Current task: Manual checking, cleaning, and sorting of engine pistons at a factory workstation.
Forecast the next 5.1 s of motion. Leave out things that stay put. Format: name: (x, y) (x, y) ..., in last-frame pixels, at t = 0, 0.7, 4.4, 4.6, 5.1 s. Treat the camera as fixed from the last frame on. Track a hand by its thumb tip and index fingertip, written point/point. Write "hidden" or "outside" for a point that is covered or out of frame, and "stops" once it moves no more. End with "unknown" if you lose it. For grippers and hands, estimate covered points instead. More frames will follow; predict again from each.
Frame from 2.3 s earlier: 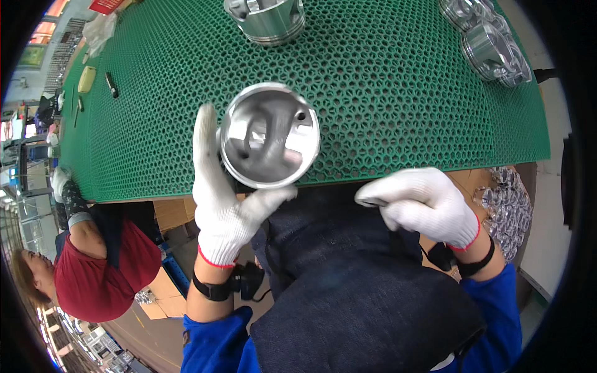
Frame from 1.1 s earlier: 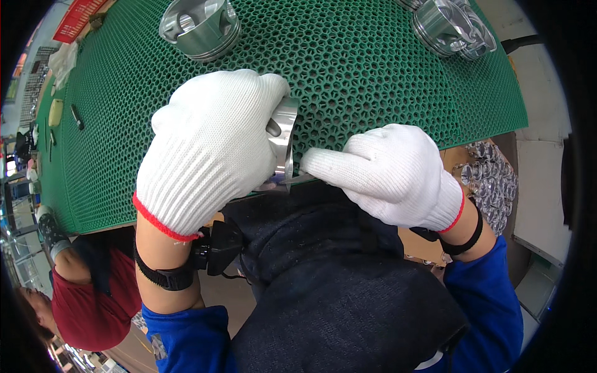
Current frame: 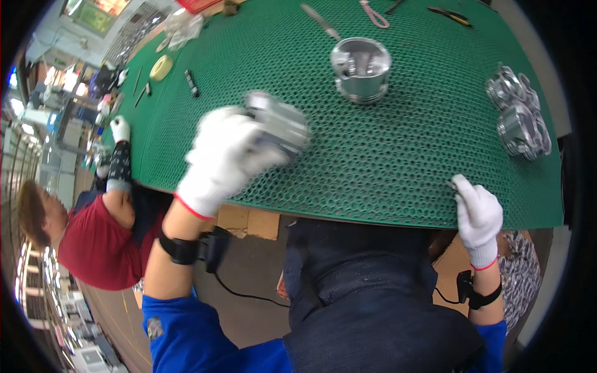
silver engine piston: (276, 129) (208, 113) hidden hidden hidden
silver engine piston: (361, 70) (371, 113) (412, 207) (414, 202) (386, 185)
small metal deburring blade: hidden hidden (422, 220) (413, 208) (418, 221)
left hand: (275, 160)/(259, 135) (356, 137)/(355, 128) (399, 201)/(418, 174) (398, 190)/(414, 164) (375, 155)/(387, 113)
right hand: (461, 197)/(457, 176) (458, 202)/(448, 172) (431, 230)/(419, 214) (421, 220)/(416, 202) (459, 282)/(462, 261)

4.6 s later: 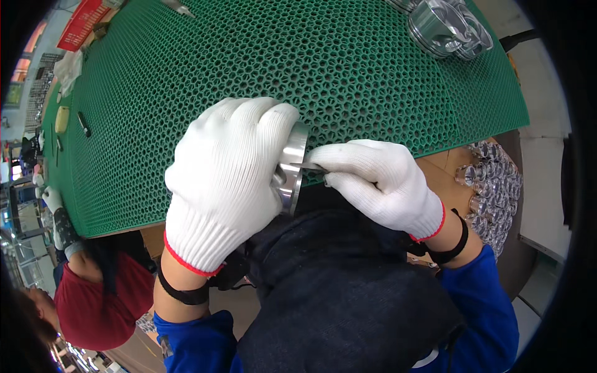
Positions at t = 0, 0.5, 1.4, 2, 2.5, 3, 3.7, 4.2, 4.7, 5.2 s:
silver engine piston: (288, 170) (247, 158) (221, 161) (293, 155) (196, 171) (196, 166) (89, 192) stops
silver engine piston: (436, 27) (436, 27) (436, 27) (436, 27) (436, 27) (436, 27) (270, 115) (212, 163) (211, 172) (224, 196)
small metal deburring blade: (311, 168) (325, 181) (349, 201) (309, 180) (346, 171) (317, 176) (270, 185) (327, 129) (241, 144) (278, 194)
left hand: (283, 153)/(289, 114) (235, 124)/(225, 69) (220, 154)/(200, 117) (279, 139)/(281, 102) (196, 167)/(147, 122) (203, 209)/(186, 176) (191, 225)/(177, 193) (212, 184)/(203, 179) (184, 168)/(181, 168) (260, 237)/(244, 229)
right hand: (330, 179)/(311, 160) (409, 245)/(402, 222) (350, 213)/(347, 209) (322, 185)/(334, 180) (351, 178)/(351, 170) (414, 89)/(399, 74) (314, 176)/(301, 164) (349, 147)/(320, 120) (324, 142)/(266, 136) (319, 203)/(290, 194)

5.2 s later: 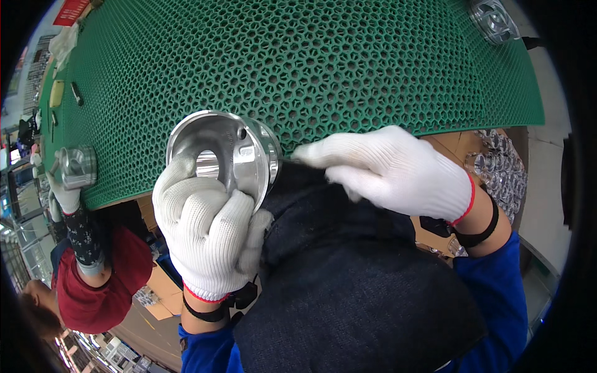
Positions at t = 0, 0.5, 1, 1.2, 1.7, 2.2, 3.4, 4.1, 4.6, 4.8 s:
silver engine piston: (224, 160) (214, 140) (202, 121) (184, 141) (188, 110) (196, 144) (256, 102) (213, 139) (289, 139) (297, 118)
small metal deburring blade: (288, 160) (254, 212) (208, 286) (221, 282) (254, 87) hidden (287, 174) (386, 174) (326, 131) (306, 171)
left hand: (266, 211)/(247, 201) (230, 193)/(201, 195) (181, 161)/(174, 150) (188, 164)/(178, 156) (185, 101)/(177, 98) (244, 190)/(229, 186) (243, 95)/(253, 51) (203, 150)/(163, 113) (283, 117)/(290, 65) (272, 96)/(284, 57)
right hand: (336, 174)/(302, 161) (317, 301)/(272, 284) (194, 271)/(152, 219) (243, 230)/(231, 192) (328, 89)/(283, 73) (328, 139)/(292, 126) (349, 164)/(310, 153) (392, 188)/(352, 171) (356, 151)/(328, 123) (361, 169)/(327, 156)

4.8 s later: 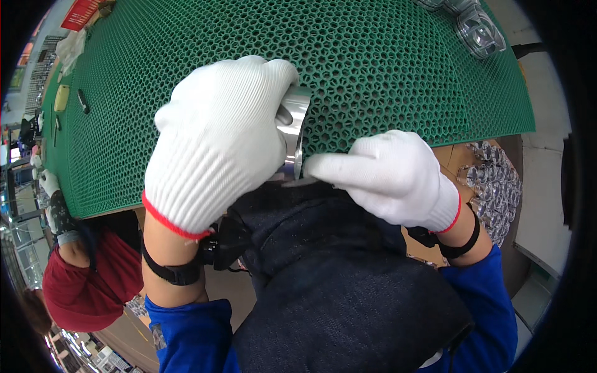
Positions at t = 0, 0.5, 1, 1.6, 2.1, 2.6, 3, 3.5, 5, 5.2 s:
silver engine piston: (289, 134) (174, 149) (140, 125) (61, 142) (61, 142) hidden hidden hidden hidden hidden
silver engine piston: (480, 32) (480, 32) (480, 32) (446, 6) (174, 134) (231, 129) (243, 155) (204, 138) (254, 139) (255, 140)
small metal deburring blade: (298, 183) (349, 147) (406, 101) (427, 2) (267, 40) (274, 102) (300, 163) (325, 159) (377, 120) (370, 123)
left hand: (269, 115)/(281, 81) (184, 192)/(147, 144) (149, 157)/(133, 130) (144, 193)/(126, 160) (198, 185)/(169, 158) (209, 122)/(208, 118) (278, 211)/(262, 200) (251, 212)/(228, 194) (213, 144)/(214, 104) (225, 123)/(239, 78)
right hand: (348, 181)/(317, 169) (365, 163)/(340, 139) (421, 115)/(400, 92) (444, 19)/(433, 11) (302, 72)/(259, 60) (348, 114)/(298, 91) (343, 176)/(309, 154) (354, 169)/(323, 158) (387, 135)/(355, 118) (380, 135)/(349, 119)

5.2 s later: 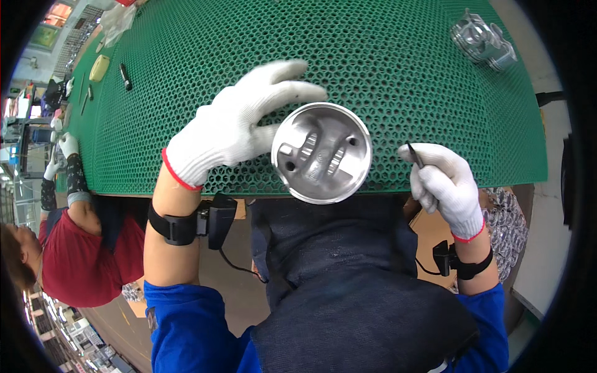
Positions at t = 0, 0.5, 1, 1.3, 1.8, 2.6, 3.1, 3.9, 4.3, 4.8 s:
silver engine piston: (322, 153) (373, 173) (364, 146) (286, 132) (301, 170) (370, 150) (248, 140) (118, 103) (118, 103) hidden
silver engine piston: (474, 38) (474, 38) (474, 38) (474, 38) (474, 38) (474, 38) (474, 38) (439, 9) (231, 99) (280, 120)
small metal deburring blade: (415, 156) (384, 174) (343, 193) (400, 186) (388, 208) (355, 194) (392, 171) outside (387, 31) (319, 108)
left hand: (289, 131)/(310, 92) (337, 158)/(357, 124) (335, 124)/(342, 95) (285, 138)/(233, 92) (291, 155)/(282, 108) (335, 127)/(352, 97) (224, 201)/(208, 139) (162, 152)/(148, 124) (249, 159)/(238, 128) (256, 102)/(261, 100)
right hand: (422, 168)/(398, 149) (396, 188)/(380, 167) (384, 197)/(365, 184) (412, 203)/(395, 181) (399, 214)/(374, 199) (392, 198)/(374, 181) (403, 183)/(390, 164) (428, 11)/(420, 10) (318, 104)/(296, 103) (376, 127)/(340, 103)

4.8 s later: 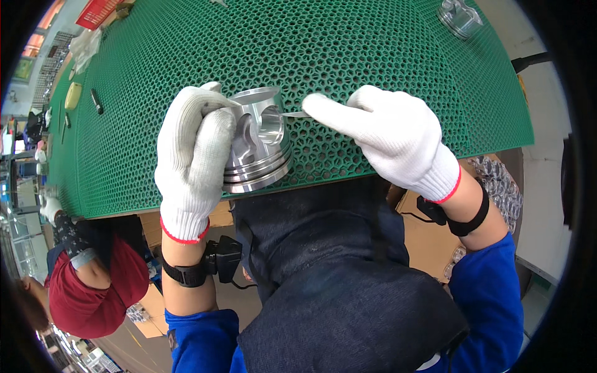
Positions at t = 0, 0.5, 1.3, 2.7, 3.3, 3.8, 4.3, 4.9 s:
silver engine piston: (252, 140) (301, 191) (308, 155) (357, 163) (256, 162) (299, 158) (362, 147) (236, 150)
small metal deburring blade: (293, 115) (338, 186) hidden (357, 172) (379, 201) (383, 193) (353, 186) (376, 168)
left hand: (225, 120)/(230, 116) (318, 237)/(313, 227) (301, 205)/(283, 179) (316, 145)/(342, 110) (273, 174)/(186, 145) (282, 139)/(285, 93) (332, 135)/(347, 96) (211, 176)/(178, 125)
right hand: (356, 125)/(315, 107) (379, 193)/(353, 175) (427, 135)/(394, 114) (385, 186)/(371, 169) (396, 209)/(379, 194) (397, 201)/(367, 186) (386, 192)/(370, 177) (394, 180)/(377, 163)

